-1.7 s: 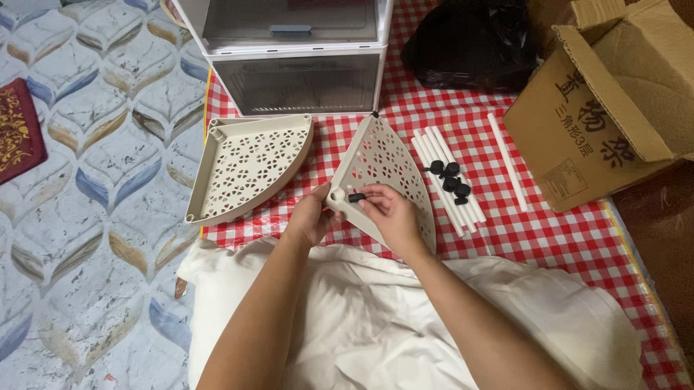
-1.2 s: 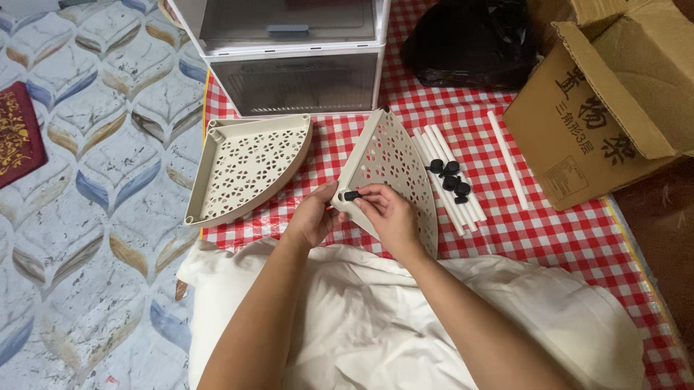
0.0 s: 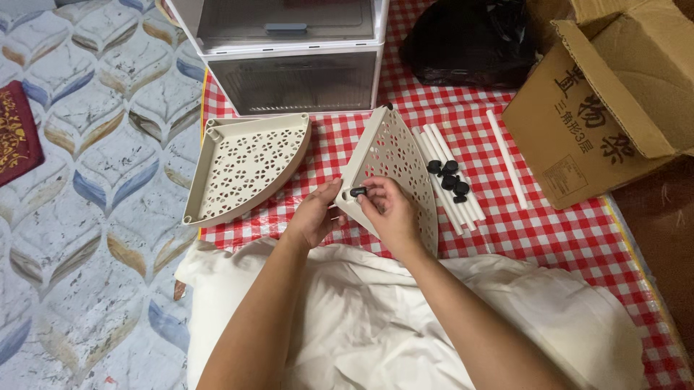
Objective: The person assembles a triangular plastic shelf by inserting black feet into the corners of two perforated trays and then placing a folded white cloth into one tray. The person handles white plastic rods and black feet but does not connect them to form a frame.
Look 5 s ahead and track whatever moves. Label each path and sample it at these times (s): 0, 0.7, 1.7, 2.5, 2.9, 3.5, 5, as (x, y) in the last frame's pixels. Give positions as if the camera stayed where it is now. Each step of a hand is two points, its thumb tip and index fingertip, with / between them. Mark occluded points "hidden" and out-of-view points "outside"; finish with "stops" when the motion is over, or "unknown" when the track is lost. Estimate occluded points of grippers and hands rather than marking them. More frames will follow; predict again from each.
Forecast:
beige perforated triangular tray: (391, 174) (393, 175) (394, 175) (389, 178) (386, 181) (381, 189) (379, 188)
left hand: (338, 181)/(348, 184) (339, 181)/(348, 187) (340, 180)/(349, 187) (340, 182)/(349, 185) (337, 186)/(342, 191) (331, 199)/(333, 204) (334, 208)/(329, 203)
right hand: (361, 198)/(366, 183) (356, 201)/(361, 193) (356, 202)/(357, 190) (347, 220)/(344, 193) (364, 210)/(361, 179) (422, 208)/(417, 211) (418, 199)/(416, 206)

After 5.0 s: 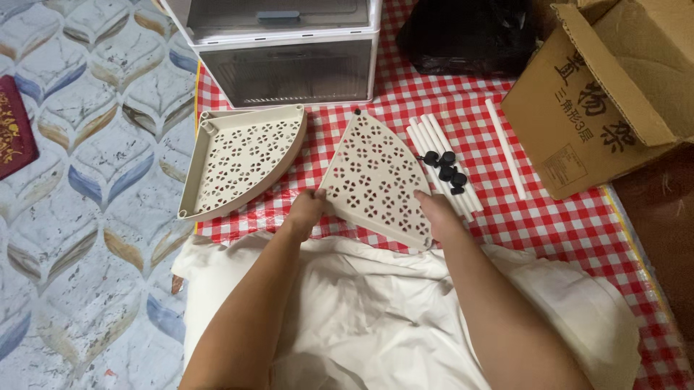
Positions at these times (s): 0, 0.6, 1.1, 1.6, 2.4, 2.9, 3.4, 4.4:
beige perforated triangular tray: (377, 181) (356, 165) (353, 162) (346, 158) (343, 157) (330, 156) (326, 152) (324, 152)
small black plastic foot: (457, 191) (457, 190) (424, 196) (388, 203) (388, 209) (383, 199) (377, 188) (370, 182)
left hand: (332, 201)/(327, 196) (284, 168)/(289, 164) (292, 168)/(290, 154) (310, 165)/(304, 160) (334, 182)/(332, 171) (319, 168)/(322, 162) (311, 164)/(316, 161) (308, 160)/(314, 164)
right hand: (417, 192)/(414, 199) (435, 202)/(457, 184) (440, 207)/(444, 199) (394, 200)/(387, 200) (394, 204)/(395, 200) (390, 191)/(388, 186) (369, 201)/(382, 171) (369, 191)/(375, 162)

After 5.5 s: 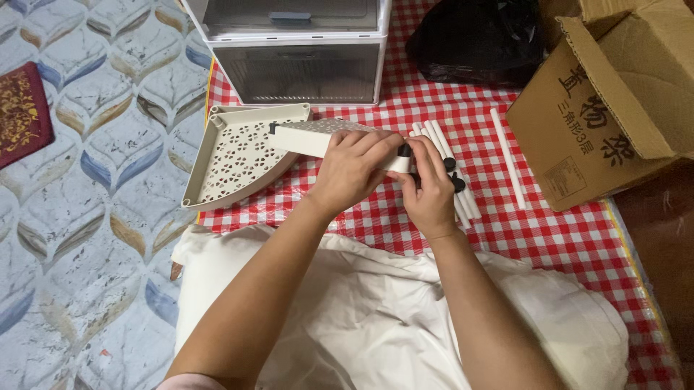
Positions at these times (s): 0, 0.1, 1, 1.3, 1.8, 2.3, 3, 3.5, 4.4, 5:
beige perforated triangular tray: (336, 141) (337, 141) (350, 181) (330, 189) (335, 177) (335, 178) (337, 175) (373, 188) (350, 163) (354, 162)
left hand: (389, 167)/(399, 137) (390, 167)/(401, 136) (319, 206)/(307, 203) (339, 214)/(334, 192) (353, 224)/(369, 212) (365, 220)/(349, 193) (362, 216)/(350, 193) (366, 221)/(372, 199) (340, 212)/(347, 183) (348, 212)/(350, 184)
right hand: (393, 168)/(410, 137) (396, 168)/(413, 138) (427, 176)/(419, 187) (413, 200)/(408, 171) (429, 154)/(437, 137) (393, 157)/(415, 133) (381, 167)/(392, 145) (412, 175)/(425, 175) (413, 116)/(433, 90) (385, 146)/(389, 117)

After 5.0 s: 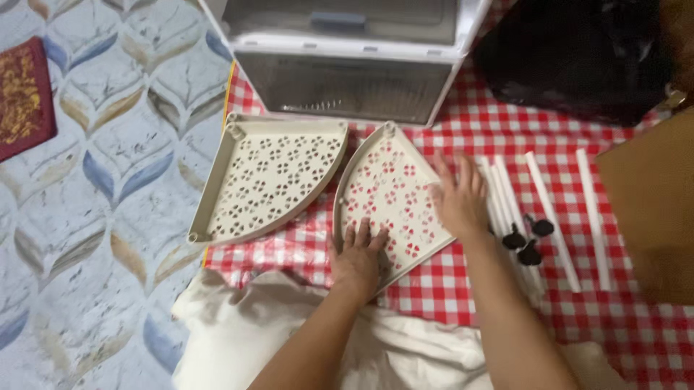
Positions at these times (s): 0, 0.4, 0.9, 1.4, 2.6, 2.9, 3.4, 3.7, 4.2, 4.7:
beige perforated triangular tray: (390, 203) (397, 201) (388, 220) (386, 231) (399, 231) (389, 216) (385, 214) (393, 213) stops
left hand: (380, 266)/(384, 229) (372, 245)/(381, 225) (378, 256)/(380, 232) (384, 273)/(381, 226) (383, 267)/(387, 228) (377, 235)/(376, 212) (372, 221)/(367, 232) (370, 239)/(367, 227) (358, 260)/(355, 246) (467, 288)/(468, 277)
right hand: (430, 185)/(439, 150) (447, 214)/(471, 186) (459, 183)/(480, 153) (530, 121)/(535, 135) (453, 201)/(453, 194) (482, 213)/(480, 208) (474, 198)/(476, 201) (494, 226)/(491, 205) (537, 267)/(545, 245) outside

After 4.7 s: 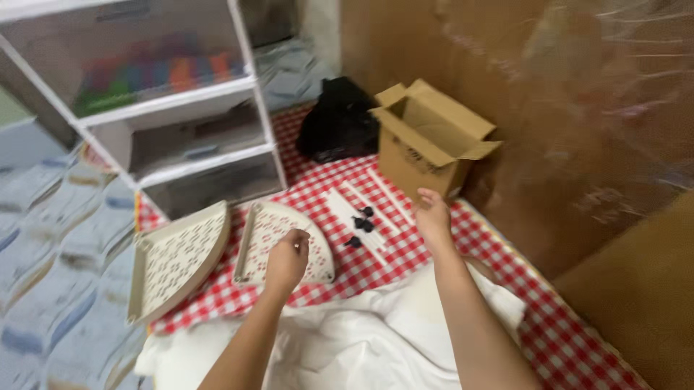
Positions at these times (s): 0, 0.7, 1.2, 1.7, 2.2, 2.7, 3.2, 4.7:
left hand: (305, 240)/(306, 237) (488, 220)/(479, 219) outside outside outside outside outside outside
right hand: (414, 205)/(420, 190) (674, 285)/(678, 276) outside unknown

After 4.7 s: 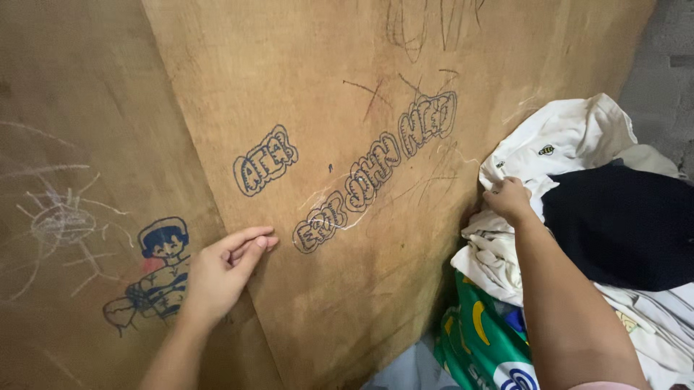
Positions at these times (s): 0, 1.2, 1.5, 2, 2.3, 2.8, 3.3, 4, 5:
white cloth with bee print: (558, 146) outside outside outside hidden hidden hidden hidden hidden
left hand: (261, 243)/(268, 235) (316, 328)/(312, 316) (242, 328)/(246, 308) outside unknown
right hand: (485, 191)/(494, 182) (365, 315)/(378, 287) (300, 337)/(292, 297) outside unknown

